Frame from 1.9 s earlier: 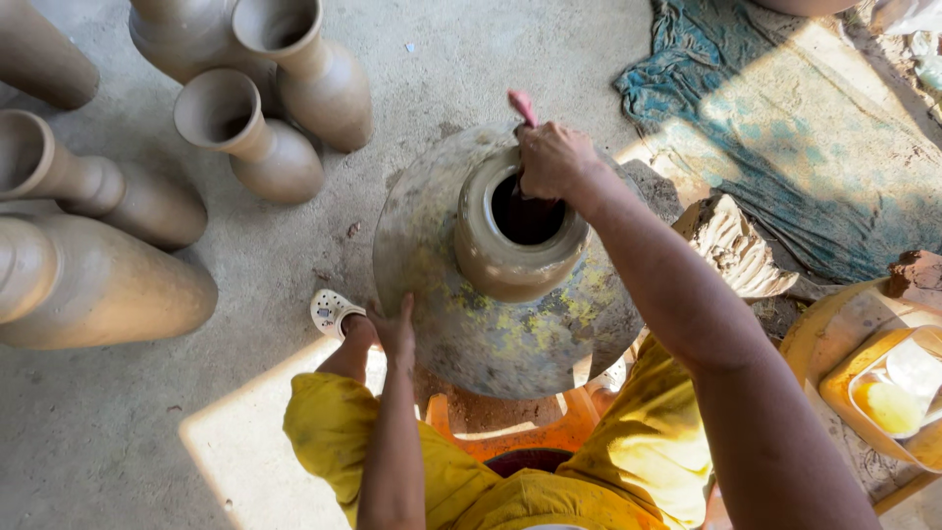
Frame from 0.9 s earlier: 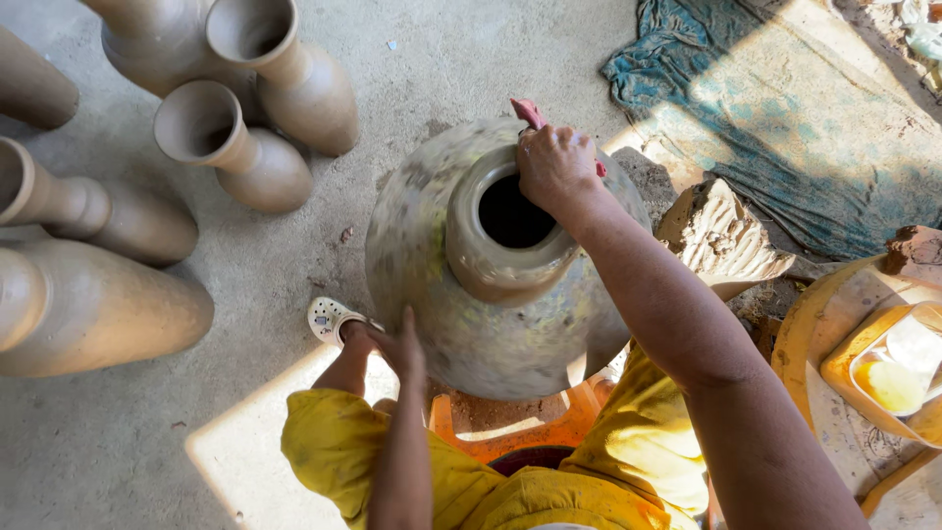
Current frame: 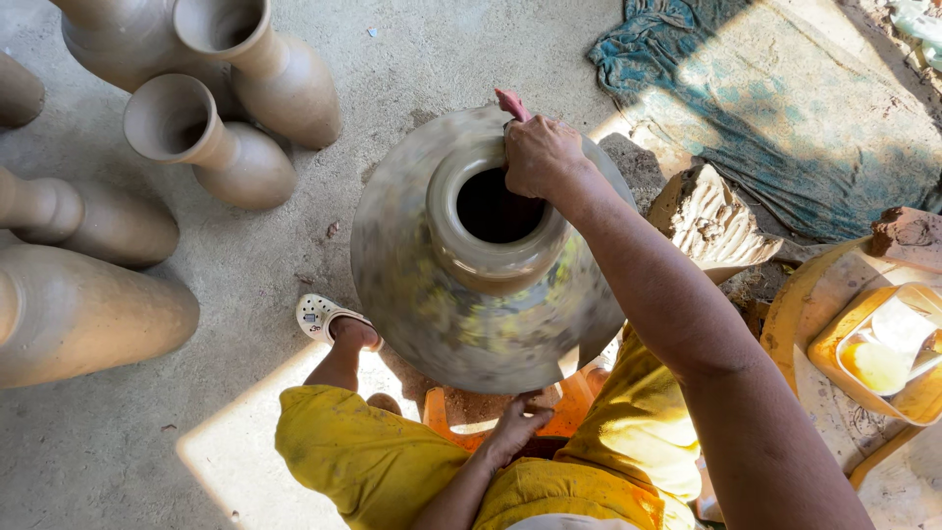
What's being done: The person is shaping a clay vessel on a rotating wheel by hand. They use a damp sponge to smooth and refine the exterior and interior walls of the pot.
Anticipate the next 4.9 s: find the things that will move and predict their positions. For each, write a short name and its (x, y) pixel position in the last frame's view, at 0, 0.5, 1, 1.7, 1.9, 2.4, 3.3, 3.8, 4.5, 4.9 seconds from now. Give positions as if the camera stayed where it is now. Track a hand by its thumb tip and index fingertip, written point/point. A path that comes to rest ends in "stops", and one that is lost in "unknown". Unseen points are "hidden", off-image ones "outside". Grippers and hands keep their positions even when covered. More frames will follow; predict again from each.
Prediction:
left hand: (553, 408)/(543, 390) (545, 414)/(543, 407) (390, 297)/(345, 306) (487, 360)/(484, 356) (561, 413)/(555, 400) (370, 255)/(333, 251) (544, 406)/(530, 400) (552, 418)/(542, 401) (552, 431)/(544, 415) (384, 269)/(349, 262)
right hand: (520, 172)/(521, 155) (517, 159)/(523, 143) (508, 160)/(521, 139) (502, 158)/(519, 131) (503, 161)/(521, 132) (511, 163)/(526, 134) (508, 162)/(526, 140) stops

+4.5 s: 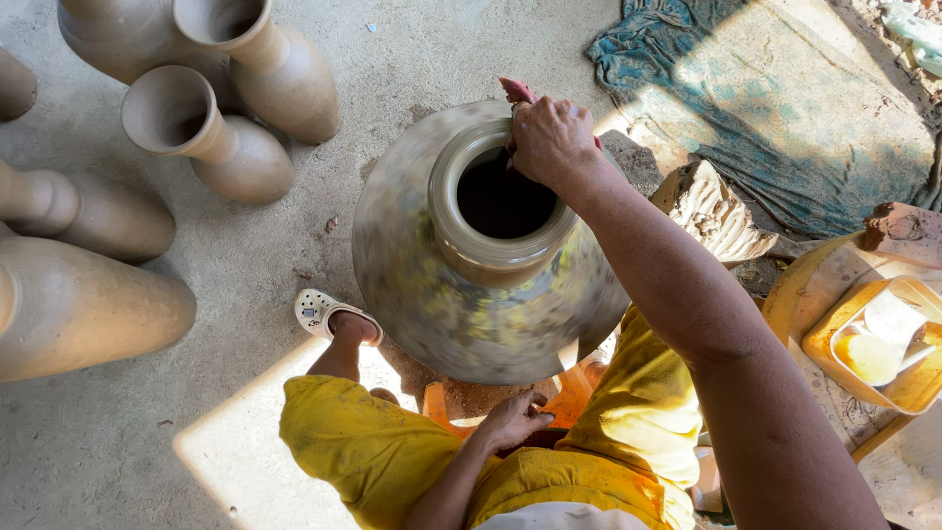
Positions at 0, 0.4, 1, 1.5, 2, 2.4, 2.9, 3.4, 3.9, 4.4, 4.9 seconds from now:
left hand: (552, 419)/(543, 404) (387, 259)/(351, 251) (367, 298)/(350, 313) (357, 272)/(359, 284) (556, 402)/(548, 385) (557, 408)/(548, 391) (548, 415)/(542, 393) (367, 257)/(317, 261) (351, 273)/(335, 275) (351, 267)/(328, 269) (544, 402)/(538, 390)

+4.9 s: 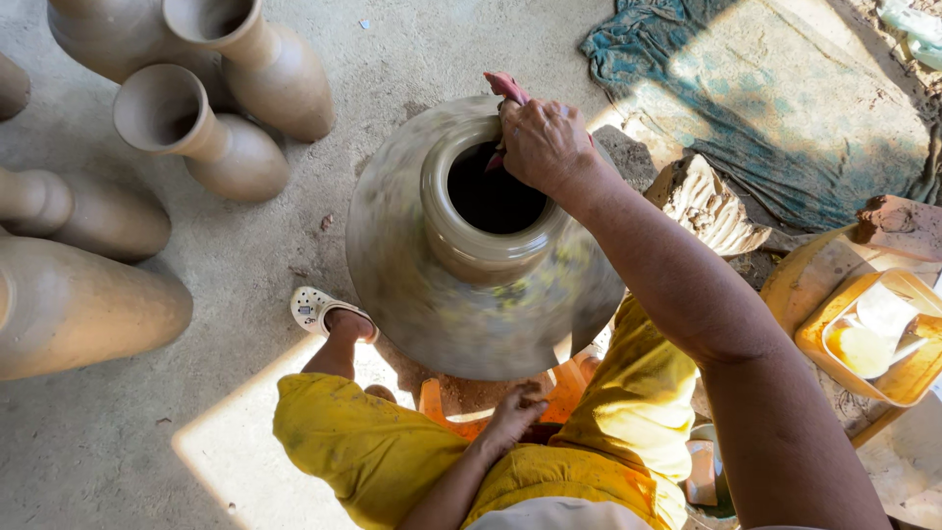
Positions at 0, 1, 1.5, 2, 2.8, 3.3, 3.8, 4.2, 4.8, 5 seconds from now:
left hand: (543, 400)/(537, 388) (546, 412)/(534, 389) (510, 383)/(510, 369) (440, 355)/(438, 360) (377, 259)/(367, 248) (352, 290)/(320, 312) (346, 282)/(317, 293) (428, 338)/(393, 355) (382, 300)/(337, 313) (367, 280)/(340, 300)
right hand: (499, 151)/(518, 125) (501, 158)/(527, 126) (507, 149)/(528, 124) (508, 148)/(530, 123) (502, 152)/(524, 125) (503, 145)/(525, 121) (505, 143)/(526, 123) (508, 136)/(525, 119) stops

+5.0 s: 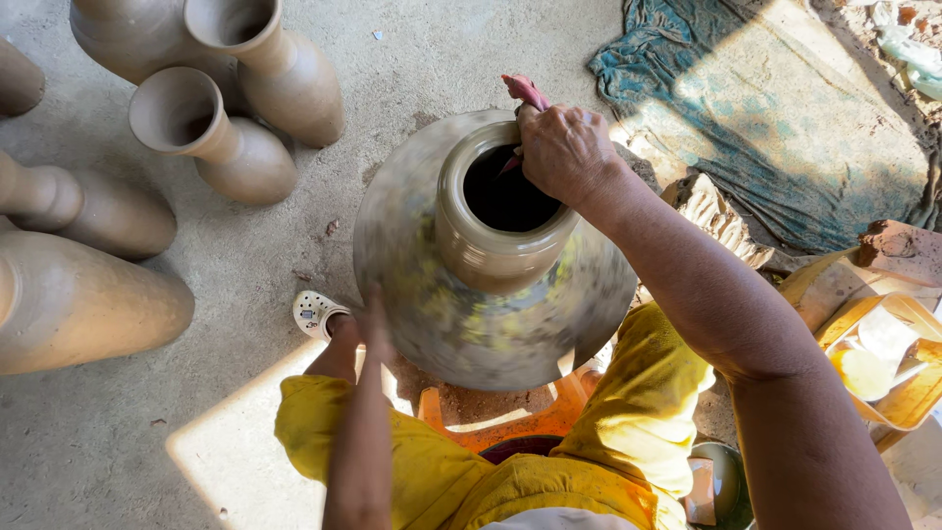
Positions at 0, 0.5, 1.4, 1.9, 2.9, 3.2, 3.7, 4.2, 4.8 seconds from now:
left hand: (375, 281)/(347, 300) (553, 415)/(543, 397) (546, 423)/(533, 399) (382, 253)/(356, 237) (440, 350)/(412, 362) (391, 296)/(337, 297) (435, 344)/(399, 356) (466, 354)/(442, 348) (395, 320)/(379, 326)

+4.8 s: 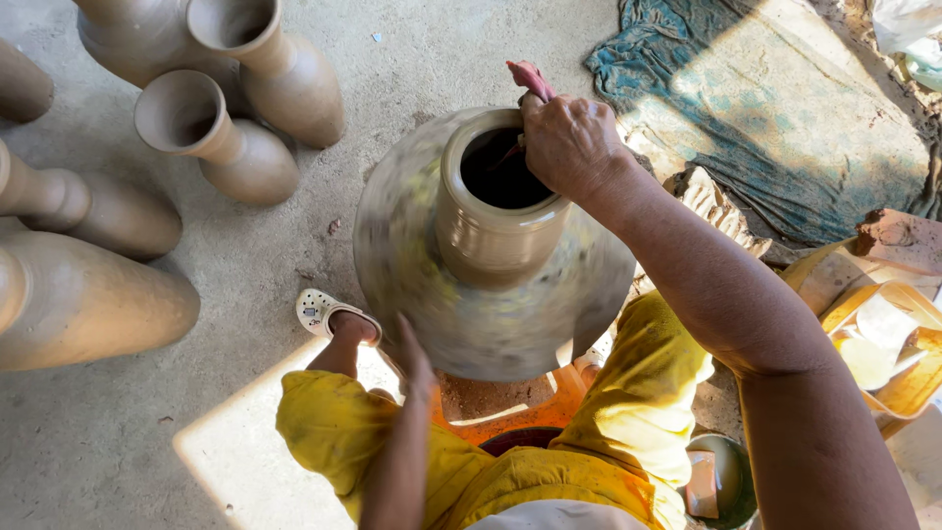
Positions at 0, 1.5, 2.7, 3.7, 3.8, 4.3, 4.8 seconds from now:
left hand: (397, 316)/(381, 324) (360, 256)/(319, 260) (552, 418)/(553, 417) (551, 418)/(541, 401) (551, 420)/(537, 398) (360, 258)/(316, 258) (548, 415)/(541, 392)

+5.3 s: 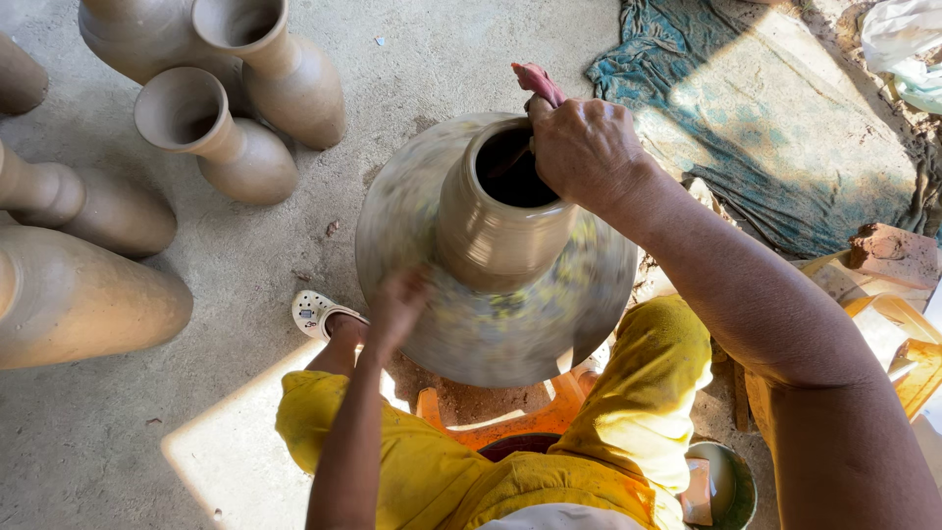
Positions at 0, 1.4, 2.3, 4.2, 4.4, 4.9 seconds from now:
red wet cloth: (542, 85) (531, 70) (537, 71) outside (912, 322) (671, 442)
round pottery wheel: (496, 250) (493, 247) (494, 246) (467, 231) (477, 234) (483, 236)
wet cylindrical clay vessel: (505, 206) (500, 201) (500, 203) (441, 166) (438, 161) (428, 170)
left hand: (428, 291)/(422, 273) (539, 409)/(532, 395) (543, 411)/(531, 396) (490, 401)/(484, 380) (492, 408)/(485, 386) (498, 412)/(495, 389)
right hand: (546, 128)/(558, 121) (527, 131)/(548, 101) (552, 131)/(556, 99) outside (868, 366)/(869, 341) (686, 442)/(690, 439)

